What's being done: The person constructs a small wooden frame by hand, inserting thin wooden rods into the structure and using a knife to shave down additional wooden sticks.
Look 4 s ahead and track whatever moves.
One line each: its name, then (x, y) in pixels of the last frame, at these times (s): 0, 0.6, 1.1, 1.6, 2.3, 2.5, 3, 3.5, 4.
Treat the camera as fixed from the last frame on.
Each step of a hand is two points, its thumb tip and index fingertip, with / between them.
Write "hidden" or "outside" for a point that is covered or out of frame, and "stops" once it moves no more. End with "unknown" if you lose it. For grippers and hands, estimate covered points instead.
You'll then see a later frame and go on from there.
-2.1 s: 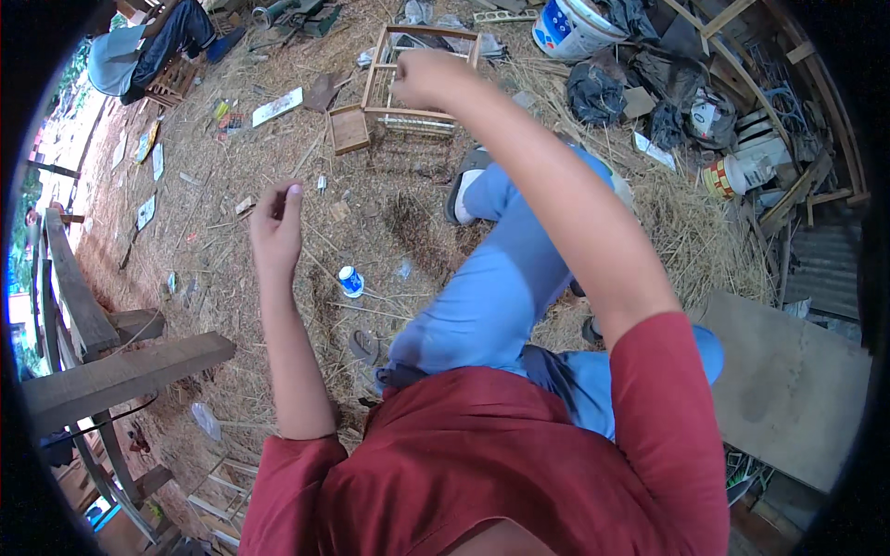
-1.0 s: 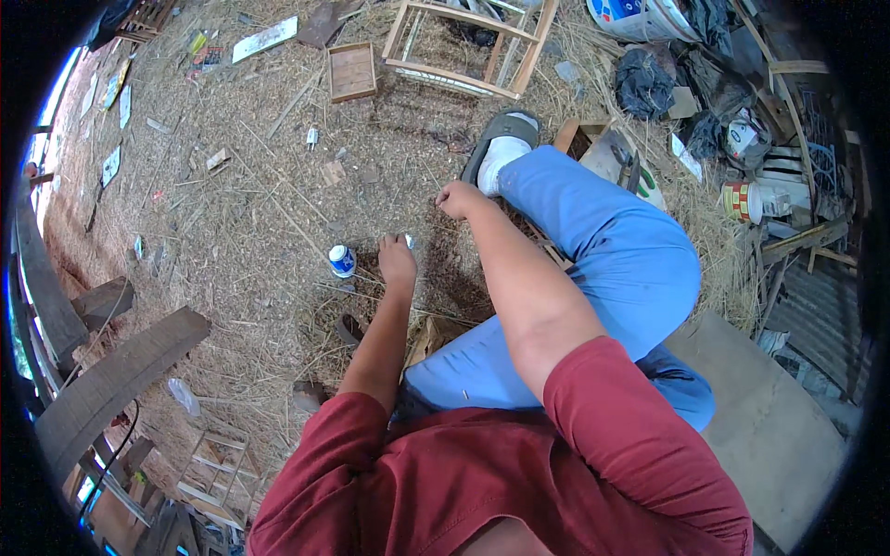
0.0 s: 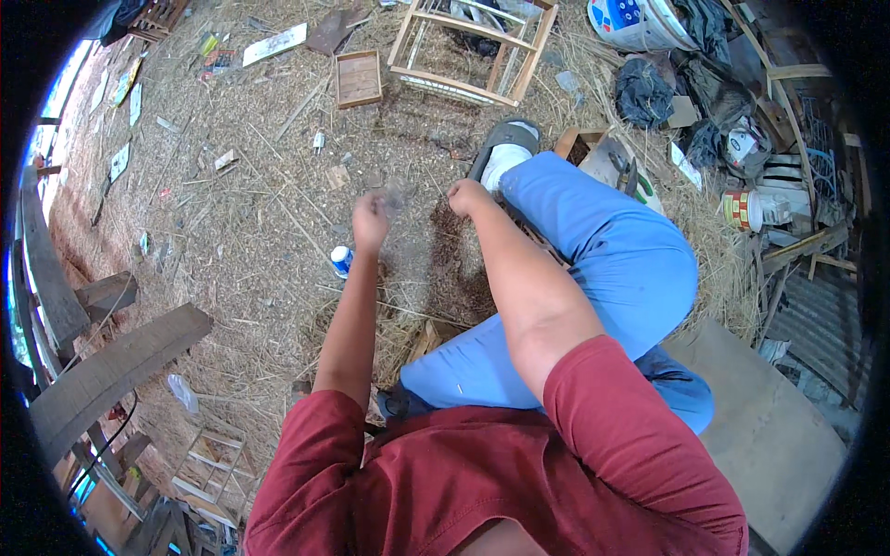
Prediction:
large knife with dark handle: hidden (386, 216) (386, 216) (386, 216) (399, 194) (385, 194) (385, 184) (359, 166) (381, 154)
translucent gray rectangular sheet: (394, 202) (420, 211) (440, 218) (440, 221) (436, 194) stops
left hand: (380, 200)/(379, 192) (438, 236)/(433, 212) (456, 255)/(455, 241) (435, 231)/(425, 216) (401, 223)/(398, 210) (370, 240)/(367, 232) (370, 229)/(365, 220) (359, 170)/(356, 168) (374, 176)/(382, 173)
right hand: (453, 202)/(449, 199) (479, 223)/(477, 213) (479, 214)/(479, 211) (474, 213)/(476, 207) (471, 209)/(472, 204) (452, 195)/(452, 189) (447, 187)/(446, 187) stops

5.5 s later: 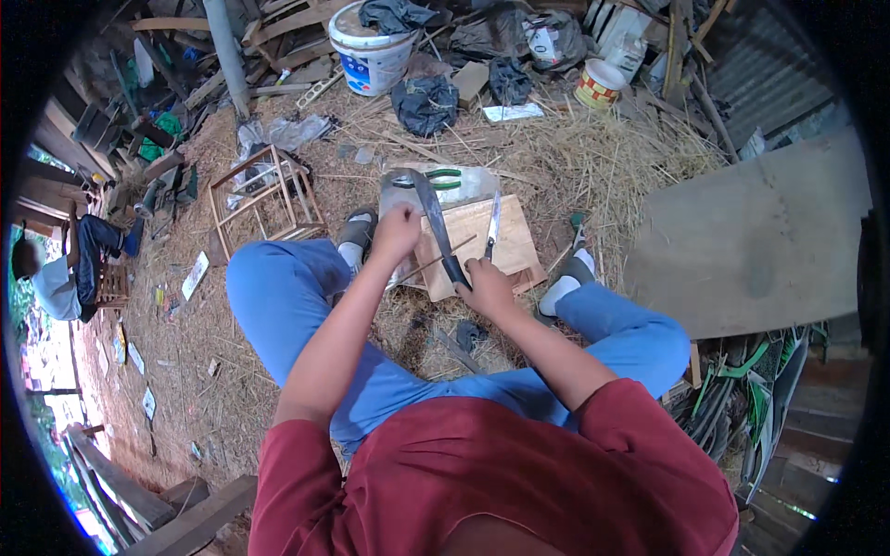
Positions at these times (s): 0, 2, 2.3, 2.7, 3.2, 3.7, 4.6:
large knife with dark handle: (439, 234) (536, 161) (525, 148) (517, 160) (496, 193) (463, 238) (466, 257)
thin wooden stick: (432, 261) (467, 125) (458, 127) (452, 143) (460, 192) (431, 205) (436, 213)
left hand: (419, 211)/(415, 214) (484, 148)/(474, 148) (479, 142)/(471, 138) (433, 106)/(438, 101) (457, 173)/(452, 171) (440, 194)/(438, 194) (434, 211)/(431, 211)
right hand: (461, 285)/(472, 271) (507, 189)/(508, 193) (495, 197)/(505, 194) (493, 207)/(498, 206) (500, 233)/(505, 236) (479, 277)/(491, 294) (486, 285)/(485, 307)

